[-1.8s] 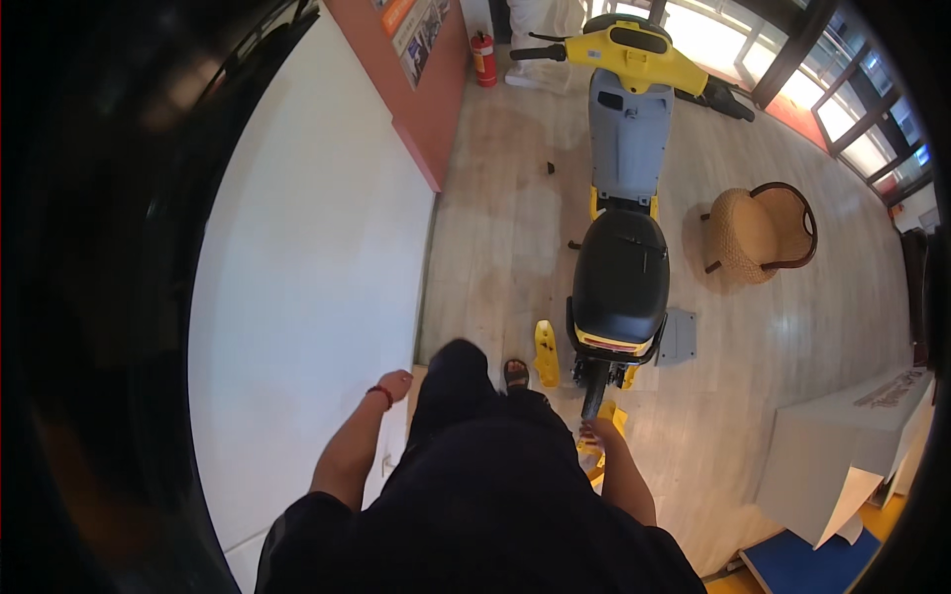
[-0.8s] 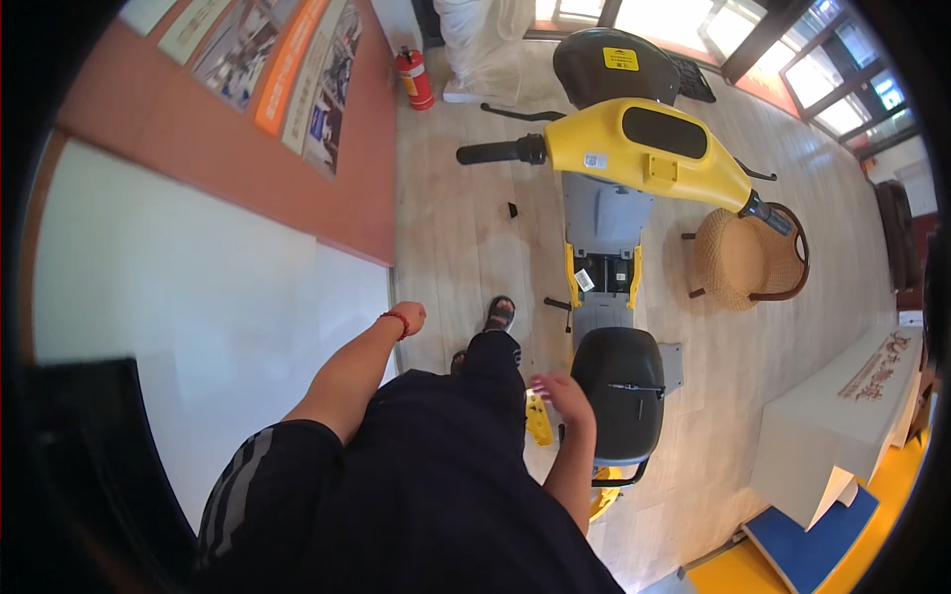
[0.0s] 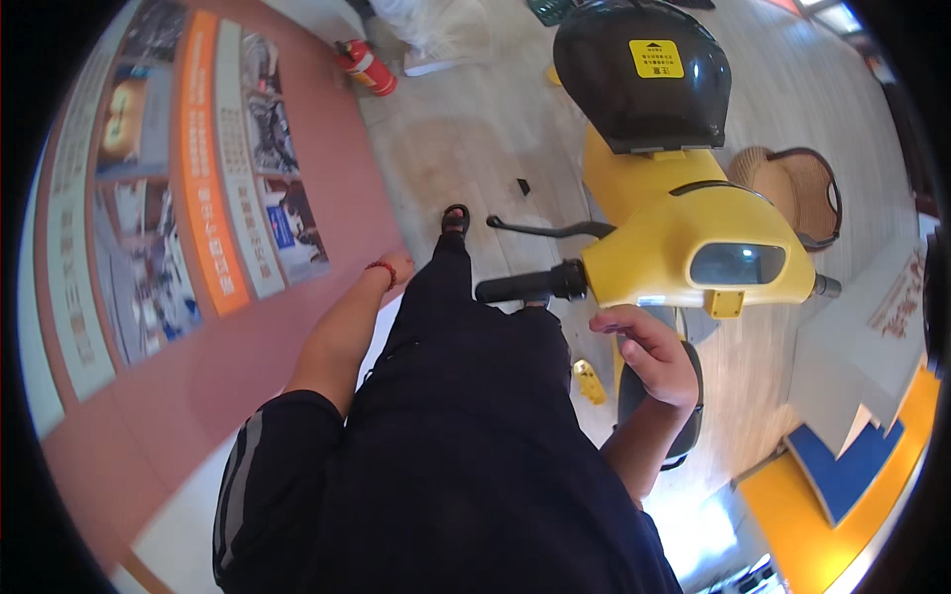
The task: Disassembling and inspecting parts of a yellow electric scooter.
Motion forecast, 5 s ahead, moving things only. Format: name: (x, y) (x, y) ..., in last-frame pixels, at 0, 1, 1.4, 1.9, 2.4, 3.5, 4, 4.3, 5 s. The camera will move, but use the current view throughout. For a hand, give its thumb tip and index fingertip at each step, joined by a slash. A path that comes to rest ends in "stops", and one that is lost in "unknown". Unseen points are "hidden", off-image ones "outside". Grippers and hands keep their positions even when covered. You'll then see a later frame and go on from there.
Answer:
left hand: (411, 264)/(409, 264) (392, 222)/(394, 228) (399, 226)/(398, 233) (383, 222)/(387, 226) (387, 215)/(390, 218) (739, 202)/(743, 232) (767, 276)/(758, 281) (818, 232)/(820, 251) (631, 182)/(648, 202)
right hand: (623, 343)/(602, 323) (583, 222)/(590, 225) (591, 224)/(603, 219) (587, 220)/(596, 217) (627, 297)/(633, 286) (559, 263)/(563, 251) (612, 241)/(625, 237) (615, 215)/(635, 228) (613, 196)/(636, 212)

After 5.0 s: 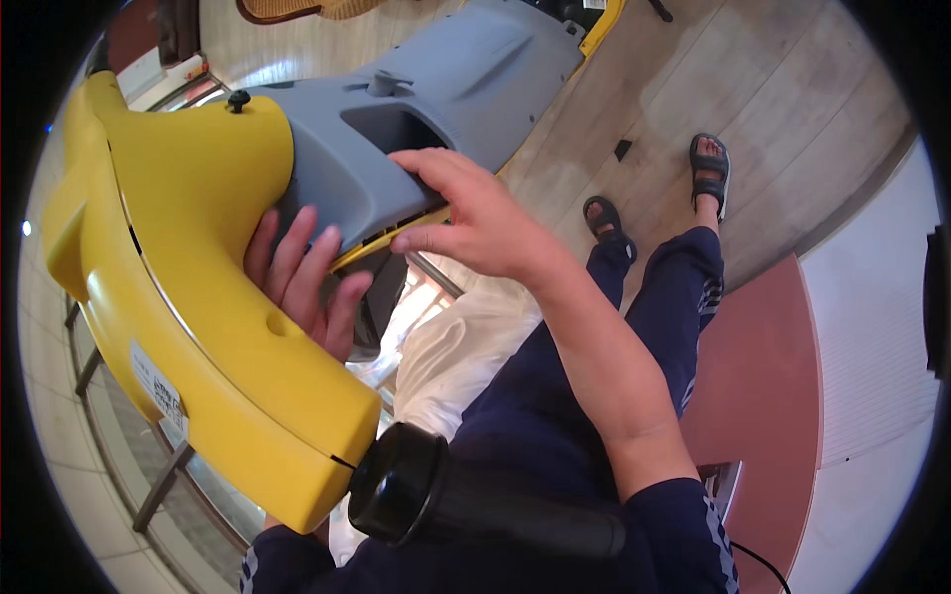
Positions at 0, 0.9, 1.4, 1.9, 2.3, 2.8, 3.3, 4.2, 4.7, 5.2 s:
yellow scooter front panel: (383, 242) (378, 239) (376, 233) (398, 225) (400, 223) (400, 228) (426, 217) (415, 226) stops
left hand: (341, 270)/(322, 235) (347, 258)/(337, 229) (349, 247)/(328, 223) (375, 236)/(383, 196) (374, 233)/(378, 199) (398, 239)/(377, 201) (375, 233)/(382, 210) (368, 266)/(369, 253) (388, 239)/(386, 210) (389, 237)/(385, 207)
right hand: (395, 242)/(390, 164) (382, 260)/(396, 153) (362, 249)/(399, 159) (429, 221)/(405, 159) (427, 214)/(406, 160) (422, 227)/(410, 164) (420, 239)/(441, 146) (419, 234)/(444, 194) (417, 234)/(409, 177) (426, 220)/(415, 163)

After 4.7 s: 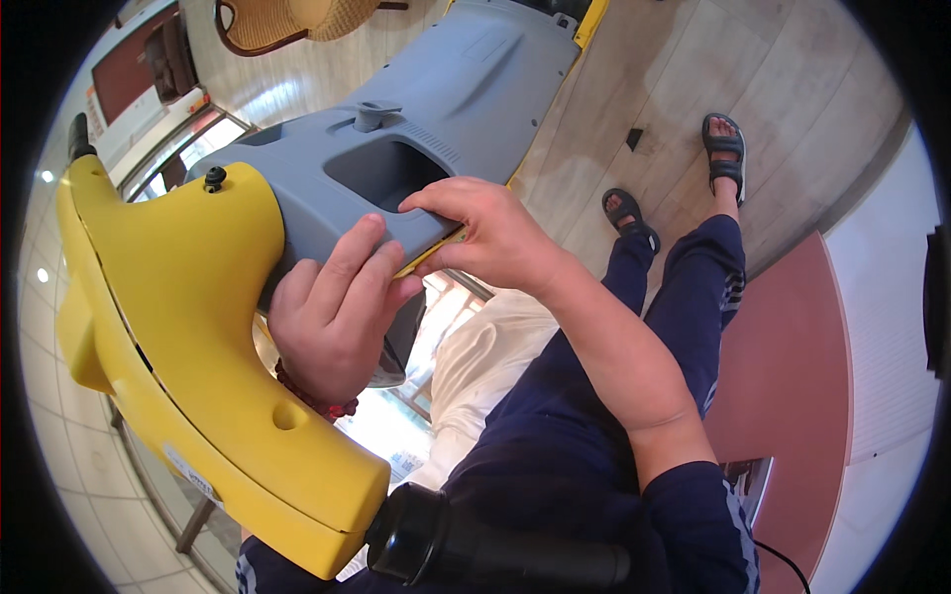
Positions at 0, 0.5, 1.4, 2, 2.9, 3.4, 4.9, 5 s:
yellow scooter front panel: (425, 255) (429, 253) (390, 275) (374, 288) (419, 259) (437, 248) (428, 253) (434, 246)
left hand: (394, 278)/(388, 253) (395, 277)/(386, 250) (353, 306)/(333, 283) (345, 314)/(325, 293) (339, 315)/(317, 296) (338, 308)/(315, 288) (352, 262)/(332, 254) (354, 252)/(333, 242)
right hand: (427, 264)/(412, 210) (436, 248)/(417, 193) (423, 259)/(403, 205) (404, 277)/(388, 212) (498, 216)/(474, 172) (528, 186)/(530, 167) (671, 217)/(671, 213) (684, 219)/(685, 216)

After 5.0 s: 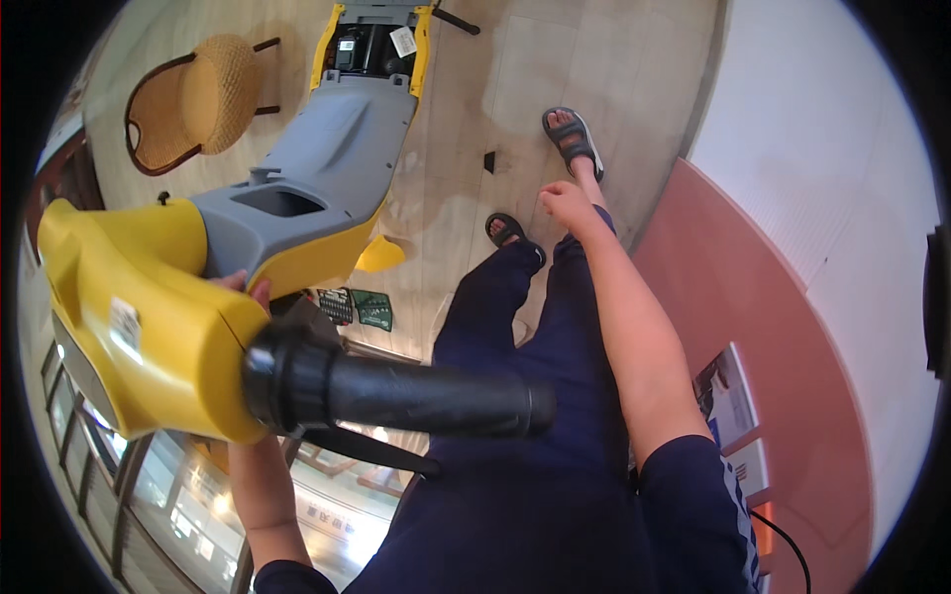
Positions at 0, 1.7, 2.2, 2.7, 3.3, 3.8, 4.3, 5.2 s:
yellow scooter front panel: (315, 261) (271, 285) (323, 265) (312, 286) (329, 277) (334, 264) (335, 269) (313, 282)
left hand: (254, 278)/(238, 276) (118, 366)/(101, 356) unknown
right hand: (539, 196)/(540, 195) (396, 147)/(391, 147) (358, 225)/(337, 182) (357, 229)/(324, 182) (324, 175)/(309, 170) (329, 174)/(316, 165) (335, 122)/(326, 124) (352, 196)/(321, 173)

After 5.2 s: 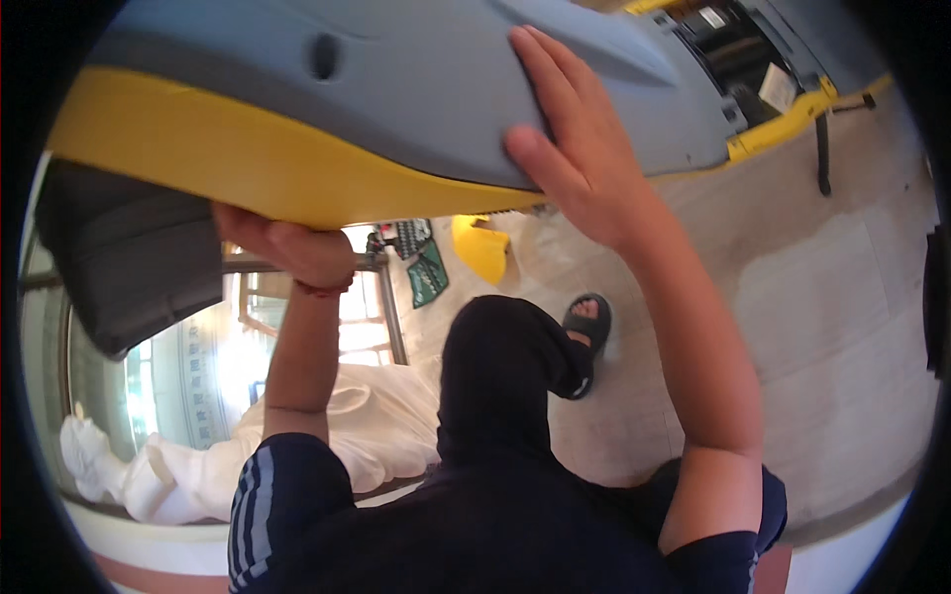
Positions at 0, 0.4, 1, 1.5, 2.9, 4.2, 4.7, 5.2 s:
yellow scooter front panel: (275, 171) (264, 144) (242, 79) (216, 89) (152, 160) outside outside outside
left hand: (294, 210)/(253, 168) (302, 237)/(262, 162) (324, 201)/(265, 163) (302, 189)/(254, 154) unknown
right hand: (513, 130)/(518, 40) (508, 153)/(527, 51) (313, 82)/outside unknown

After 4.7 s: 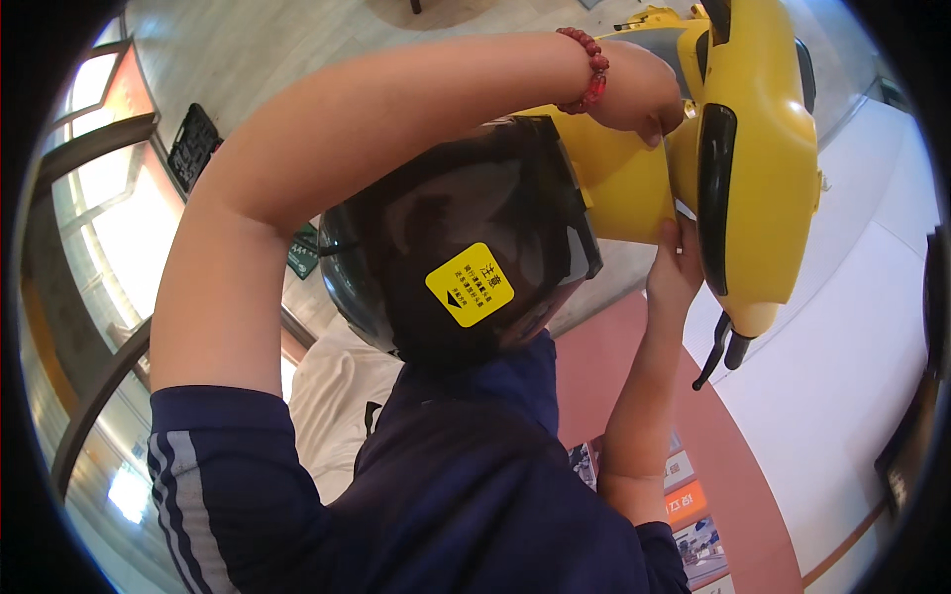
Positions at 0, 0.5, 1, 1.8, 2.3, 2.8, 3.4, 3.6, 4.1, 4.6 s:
yellow scooter front panel: (621, 178) (620, 183) (618, 181) (616, 178) (611, 182) (605, 159) (615, 151) (616, 155) (610, 158) (608, 156)
left hand: (655, 137)/(654, 130) (649, 138)/(659, 134) (640, 149)/(654, 137) (633, 152)/(650, 127) (629, 138)/(652, 116) (631, 77)/(651, 60) (628, 53)/(634, 52) (662, 53)/(658, 74) (653, 47)/(631, 56) (659, 50)/(638, 69)
right hand: (667, 222)/(671, 211) (664, 210)/(669, 195) (654, 208)/(666, 195) (632, 212)/(665, 197) (646, 217)/(666, 199) (640, 284)/(665, 264) (585, 387)/(582, 383) (606, 355)/(607, 346) (594, 379)/(594, 372) (595, 376)/(595, 369)

